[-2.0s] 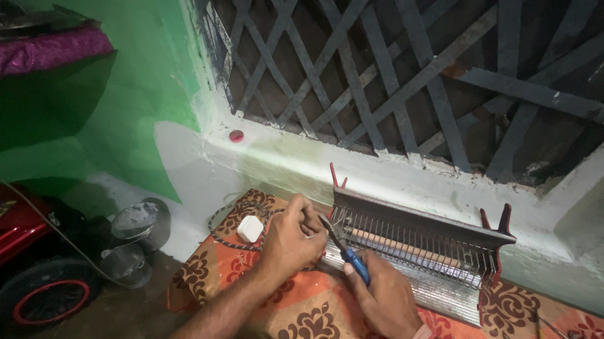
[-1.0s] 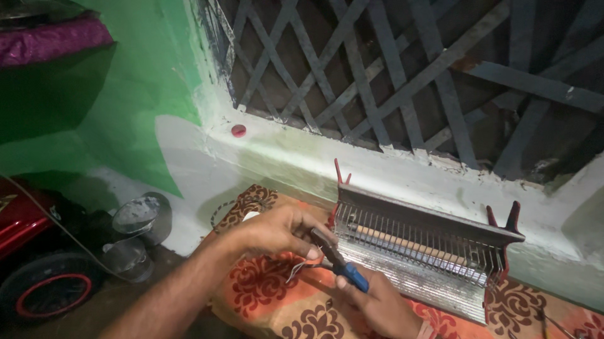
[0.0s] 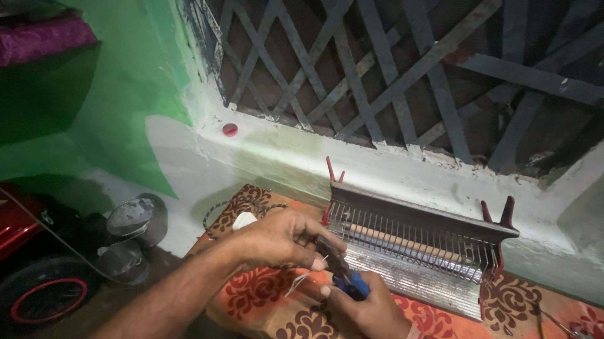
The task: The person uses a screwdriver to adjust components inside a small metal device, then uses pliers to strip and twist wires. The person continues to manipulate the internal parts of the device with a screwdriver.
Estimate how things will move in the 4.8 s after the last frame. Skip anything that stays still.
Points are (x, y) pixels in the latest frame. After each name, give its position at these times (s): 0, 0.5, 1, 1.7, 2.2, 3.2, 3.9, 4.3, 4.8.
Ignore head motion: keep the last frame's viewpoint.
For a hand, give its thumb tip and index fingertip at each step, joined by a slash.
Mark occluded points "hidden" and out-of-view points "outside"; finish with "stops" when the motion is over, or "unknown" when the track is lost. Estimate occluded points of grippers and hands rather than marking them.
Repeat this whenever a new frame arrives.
blue-handled pliers: (345, 276) (343, 269) (336, 274) (340, 274) (367, 294) (367, 308) stops
thin metal wire: (316, 265) (303, 265) (302, 265) (299, 262) (296, 259) (327, 272) (353, 275) (358, 270) (362, 267)
left hand: (319, 269)/(340, 247) (310, 265)/(330, 241) (308, 262)/(327, 239) (308, 260)/(330, 231) (303, 257)/(323, 230) (329, 271)/(352, 242) (346, 286)/(369, 244) (351, 282)/(354, 247) (349, 265)/(344, 244)
right hand: (324, 291)/(338, 305) (337, 279)/(349, 292) (330, 282)/(343, 299) (339, 284)/(344, 291) (366, 304)/(373, 287) (400, 249)/(392, 263) (365, 268)/(359, 272) (366, 267)/(358, 264) (369, 264)/(362, 259)

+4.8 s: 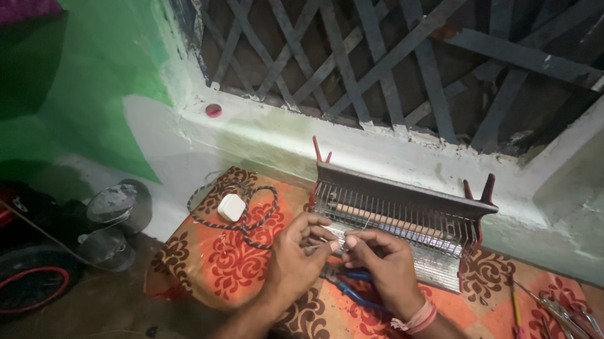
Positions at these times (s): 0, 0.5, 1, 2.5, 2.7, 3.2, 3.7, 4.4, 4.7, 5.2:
thin metal wire: (346, 246) (343, 246) (346, 244) (349, 248) (344, 251) (345, 252) (359, 246) (355, 252) (353, 247) (349, 249)
left hand: (334, 244)/(329, 224) (336, 245)/(329, 222) (338, 246)/(331, 220) (340, 250)/(333, 225) (339, 252)/(332, 226) (339, 250)/(332, 227) (339, 259)/(334, 238) (285, 217)/(290, 193) (315, 253)/(317, 240) (341, 257)/(336, 249)
right hand: (353, 243)/(346, 238) (350, 249)/(349, 242) (353, 244)/(349, 243) (355, 247)/(352, 243) (350, 251)/(350, 250) (351, 250)/(350, 249) (363, 244)/(362, 243) (356, 251)/(355, 253) (357, 249)/(352, 250) (356, 249)/(348, 250)

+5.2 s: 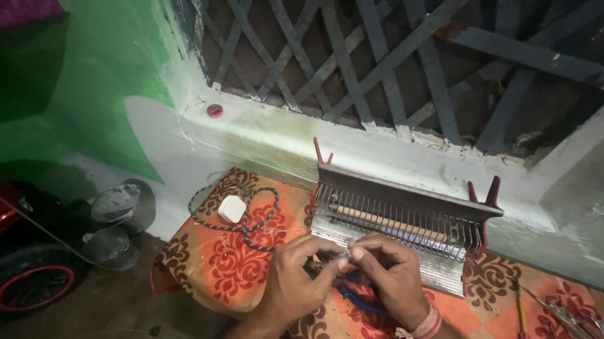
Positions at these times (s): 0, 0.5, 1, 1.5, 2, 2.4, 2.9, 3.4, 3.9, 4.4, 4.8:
left hand: (342, 261)/(337, 253) (340, 264)/(338, 257) (341, 265)/(337, 256) (342, 261)/(342, 263) (341, 266)/(335, 254) (339, 268)/(333, 260) (342, 268)/(336, 253) (342, 262)/(341, 255) (342, 264)/(337, 250) (339, 253)/(340, 253) (331, 252)/(333, 258)
right hand: (357, 252)/(350, 252) (359, 253)/(351, 253) (356, 257)/(350, 254) (351, 263)/(354, 261) (355, 259)/(354, 260) (355, 260)/(355, 260) (353, 256)/(354, 258) (354, 259)/(354, 259) (354, 255)/(353, 257) stops

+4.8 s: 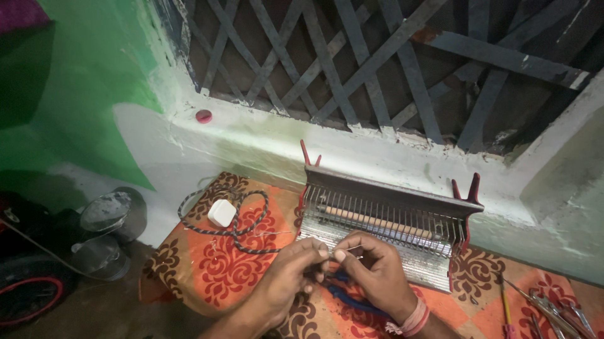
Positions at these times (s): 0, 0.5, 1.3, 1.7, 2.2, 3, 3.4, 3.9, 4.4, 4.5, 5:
thin metal wire: (338, 253) (333, 252) (329, 251) (327, 251) (328, 249) (347, 256) (397, 270) (419, 274) (442, 271) (443, 270) (462, 262)
left hand: (321, 253)/(324, 259) (312, 250)/(315, 252) (303, 248)/(305, 256) (302, 248)/(304, 259) (303, 244)/(302, 260) (335, 263)/(337, 252) (378, 274)/(377, 268) (401, 281)/(398, 278) (434, 278)/(430, 274) (439, 278)/(434, 273) (457, 266)/(455, 257)
right hand: (340, 256)/(336, 254) (343, 252)/(342, 251) (344, 251)/(343, 252) (344, 252)/(343, 252) (344, 250)/(343, 251) (362, 256)/(362, 256) (412, 269)/(412, 268) (436, 277)/(429, 264) (451, 279)/(441, 267) (451, 278)/(441, 269) (473, 270)/(464, 260)

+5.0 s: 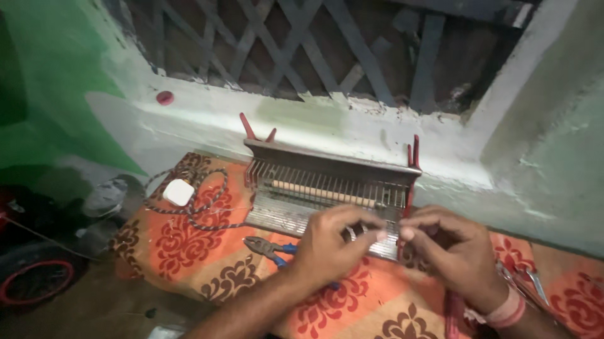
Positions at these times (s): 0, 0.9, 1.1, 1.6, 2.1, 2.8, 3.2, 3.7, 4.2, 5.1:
thin metal wire: (394, 227) (419, 199) (405, 209) (402, 211) (403, 213) (403, 218) (403, 216) (404, 215) (404, 216) hidden
left hand: (382, 232)/(382, 222) (380, 206)/(378, 194) (387, 220)/(385, 199) (387, 221)/(388, 208) (388, 216)/(388, 211) (389, 217)/(389, 213) (389, 217)/(388, 213) (390, 216)/(387, 212) (387, 218)/(387, 212) (376, 273)/(377, 266)
right hand: (410, 235)/(404, 225) (447, 204)/(439, 200) (430, 213)/(424, 210) (421, 215)/(416, 212) (416, 220)/(412, 216) (413, 226)/(410, 220) (413, 224)/(409, 218) (414, 223)/(410, 217) (413, 224)/(411, 218) (447, 242)/(436, 244)

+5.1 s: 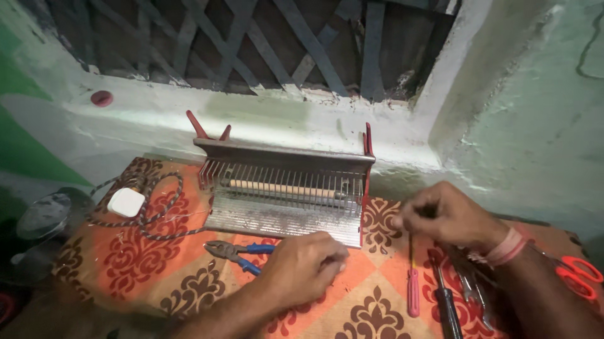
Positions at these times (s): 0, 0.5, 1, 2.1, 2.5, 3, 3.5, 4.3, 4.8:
pink-handled screwdriver with yellow shaft: (412, 272) (419, 279) (387, 255) (379, 263) (380, 266) (381, 255) (384, 252) (388, 258) (391, 261)
left hand: (341, 264)/(342, 257) (423, 328)/(419, 291) (391, 268)/(389, 255) (357, 210)/(356, 192) (356, 213)/(357, 193) (354, 216)/(362, 205) (350, 216)/(361, 203) stops
right hand: (403, 225)/(394, 229) (418, 260)/(402, 260) (400, 257)/(381, 244) (371, 263)/(384, 256) (379, 270)/(380, 256) (377, 265)/(372, 247) (387, 264)/(376, 253) (391, 272)/(377, 255) (392, 278)/(381, 261)

